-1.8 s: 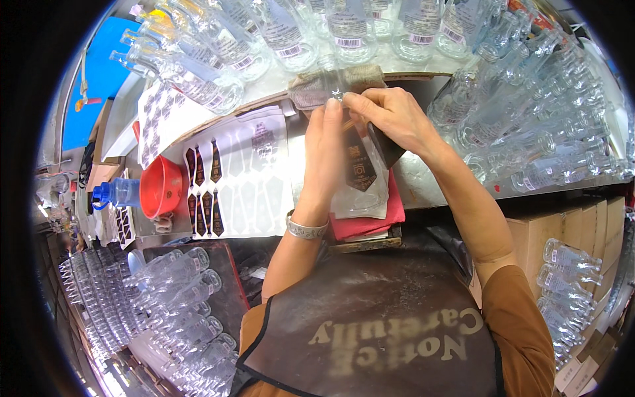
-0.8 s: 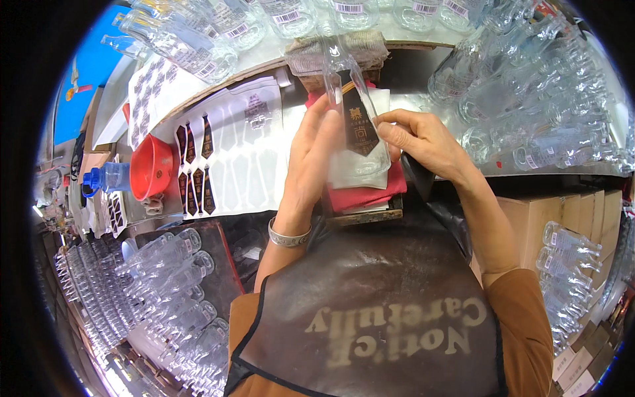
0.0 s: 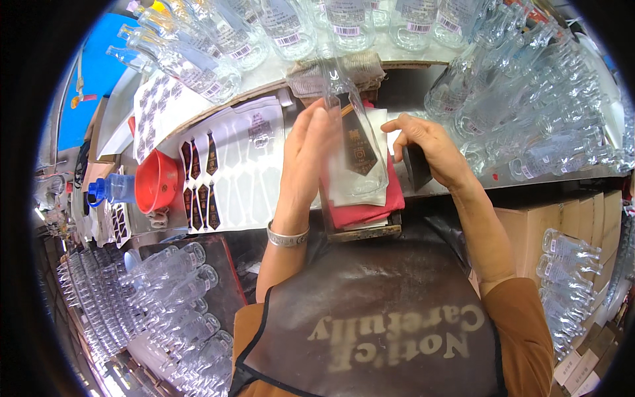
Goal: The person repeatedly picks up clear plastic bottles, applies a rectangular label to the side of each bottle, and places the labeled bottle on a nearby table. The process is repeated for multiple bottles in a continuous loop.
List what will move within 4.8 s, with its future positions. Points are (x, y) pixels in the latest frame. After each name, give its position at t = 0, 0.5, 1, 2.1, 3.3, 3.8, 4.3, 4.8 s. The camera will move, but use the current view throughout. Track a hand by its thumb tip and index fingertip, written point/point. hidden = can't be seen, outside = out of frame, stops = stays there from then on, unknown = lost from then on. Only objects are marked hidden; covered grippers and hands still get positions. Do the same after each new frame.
black square scraper: (417, 166) (401, 128) (373, 80) (373, 83) (378, 82) (389, 191) (363, 71) (383, 200)
left hand: (326, 111)/(329, 105) (336, 90)/(336, 96) (321, 90)/(342, 97) (299, 99)/(324, 102) (326, 85)/(349, 93) (349, 187)/(303, 126) (370, 190)/(305, 131) (365, 191)/(313, 134)
right hand: (396, 123)/(384, 130) (405, 116)/(395, 98) (375, 78)/(368, 57) (379, 85)/(376, 63) (378, 74)/(382, 59) (389, 182)/(370, 173) (354, 97)/(348, 82) (383, 187)/(373, 179)

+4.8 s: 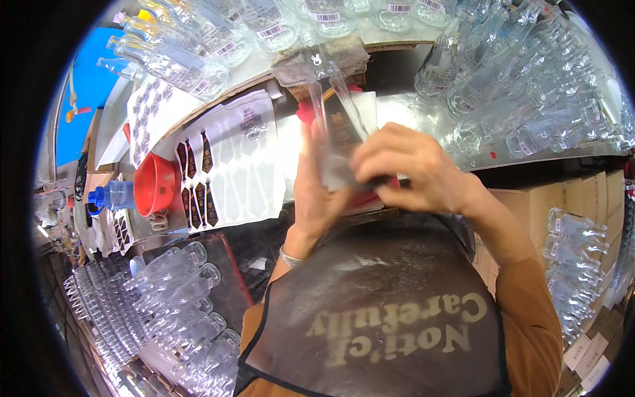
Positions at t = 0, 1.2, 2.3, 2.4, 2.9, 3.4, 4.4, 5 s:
clear bottle: (337, 121) (342, 113) (351, 107) (350, 112) (339, 112) (339, 119) (337, 110) (340, 123)
black square scraper: (375, 181) (411, 181) hidden hidden hidden hidden (394, 156) (354, 85)
clear barcode label: hidden hidden (173, 111) (173, 118) (324, 97) (339, 119) (339, 113) (344, 122)
left hand: (360, 175)/(302, 121) (360, 169)/(306, 113) (187, 126)/(175, 112) (178, 129)/(173, 121) (337, 155)/(327, 106) (340, 132)/(330, 89) (335, 131)/(323, 92) (352, 168)/(301, 103)
right hand: (374, 168)/(363, 159) (380, 126)/(365, 143) (398, 167)/(391, 124) (389, 174)/(384, 120) (374, 171)/(369, 118) (372, 169)/(370, 119) (364, 103)/(357, 100) (353, 78)/(338, 56)

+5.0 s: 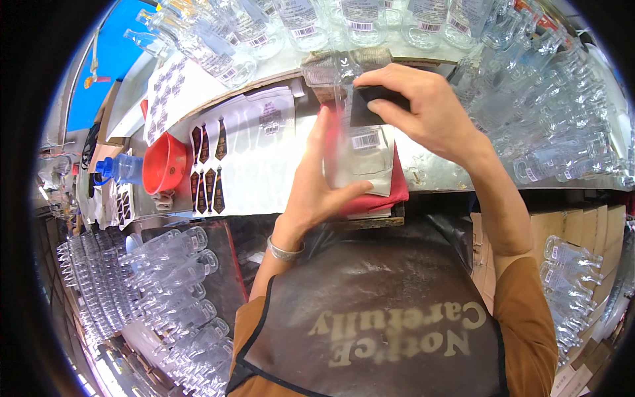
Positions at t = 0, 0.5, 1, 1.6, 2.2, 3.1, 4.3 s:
clear bottle: (359, 129) (365, 119) (355, 114) (355, 123) (354, 106) (416, 169) hidden
black square scraper: (379, 95) (337, 57) (347, 156) (375, 93) (338, 176) hidden hidden
clear barcode label: (363, 129) (370, 123) (355, 117) (355, 129) (358, 111) hidden hidden
left hand: (365, 174)/(324, 105) (376, 176)/(307, 120) (359, 183)/(312, 127) (357, 180)/(315, 126) (371, 180)/(307, 128) (366, 169)/(345, 111) (548, 143)/(569, 107)
right hand: (379, 88)/(367, 66) (348, 100)/(344, 92) (365, 158)/(362, 146) (371, 89)/(369, 67) (348, 148)/(347, 134) (393, 126)/(397, 91) unknown

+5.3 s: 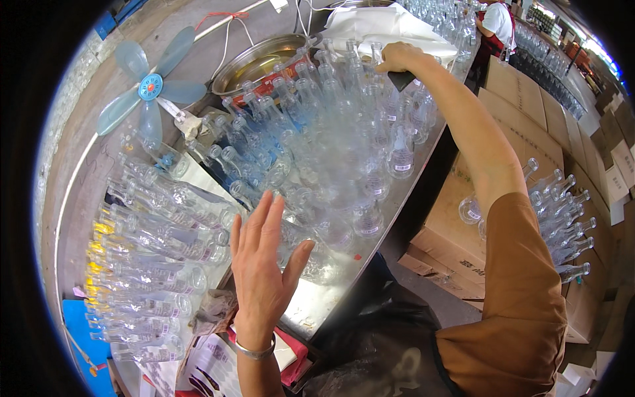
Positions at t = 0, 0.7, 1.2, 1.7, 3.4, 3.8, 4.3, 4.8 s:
clear bottle: hidden (369, 78) (232, 314) (242, 327) (253, 319) (253, 319) (254, 325) (248, 331)
black square scraper: (401, 79) (396, 48) (247, 305) hidden (320, 314) (331, 310) (318, 357) hidden
black tie-shaped label: (203, 390) (203, 390) (203, 390) (203, 390) outside outside (194, 372) (221, 369)
left hand: (307, 243)/(278, 199) (279, 292)/(246, 258) (274, 383)/(213, 313) (237, 344)/(231, 325) (281, 389)/(245, 383) outside (238, 348)/(232, 344) (237, 339)/(217, 325)
right hand: (380, 68)/(388, 61) (352, 39)/(364, 33) (148, 302)/(178, 259) (269, 347)/(252, 326) (287, 299)/(284, 298) (298, 295)/(295, 293) (290, 352)/(268, 328) (257, 341)/(250, 316)

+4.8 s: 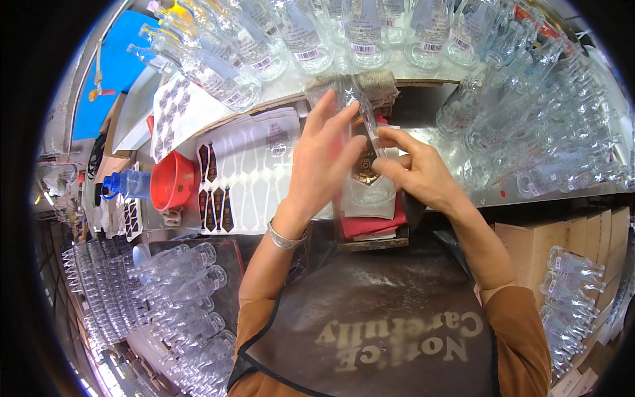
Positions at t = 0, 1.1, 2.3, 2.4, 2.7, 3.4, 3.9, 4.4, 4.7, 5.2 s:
black square scraper: hidden (409, 206) (415, 199) (415, 197) (414, 143) (384, 182) (403, 149) (403, 144) (408, 142) (400, 156)
black tie-shaped label: (364, 157) (371, 153) (377, 158) (378, 157) (375, 156) (363, 138) (373, 149) (369, 153) (370, 154) (374, 156)
left hand: (362, 143)/(358, 108) (367, 181)/(341, 135) (357, 167)/(342, 133) (357, 169)/(340, 133) (361, 171)/(338, 134) (336, 151)/(330, 129) (341, 103)/(359, 117) (339, 100)/(370, 117) (333, 98)/(362, 114) (339, 96)/(368, 114)
right hand: (379, 166)/(383, 136) (382, 166)/(379, 144) (384, 159)/(379, 144) (402, 141)/(388, 140) (420, 128)/(410, 119) (387, 163)/(371, 154) (356, 95)/(373, 130) (349, 98)/(375, 130) (357, 95)/(371, 128) (358, 112)/(367, 128)

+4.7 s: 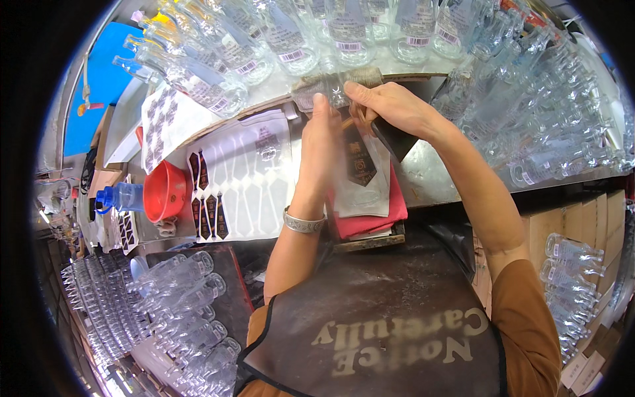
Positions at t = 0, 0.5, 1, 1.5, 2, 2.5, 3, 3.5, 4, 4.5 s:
clear bottle: (356, 147) (355, 149) (356, 148) (359, 148) (360, 160) (361, 147) (351, 147) (350, 138) (352, 147) (354, 141)
black square scraper: (397, 139) (390, 153) (385, 106) (345, 80) (343, 144) (374, 93) (389, 184) (372, 202) (389, 196) (413, 210)
black tie-shaped label: (359, 154) (358, 156) (358, 154) (361, 153) (366, 169) (364, 152) (354, 152) (350, 140) (356, 154) (351, 142)
left hand: (319, 99)/(348, 113) (324, 97)/(355, 112) (302, 111)/(331, 117) (298, 125)/(324, 126) (298, 128)/(321, 127) (347, 189)/(311, 124) (375, 194)/(328, 140) (374, 199)/(323, 138) (376, 199)/(330, 141) (374, 196)/(336, 147)
right hand: (343, 94)/(359, 127) (344, 111)/(354, 127) (385, 96)/(375, 78) (348, 70)/(332, 55) (349, 142)/(346, 134) (362, 114)/(354, 100) (391, 184)/(379, 172) (372, 194)/(365, 187) (398, 190)/(384, 172) (390, 176)/(388, 159)

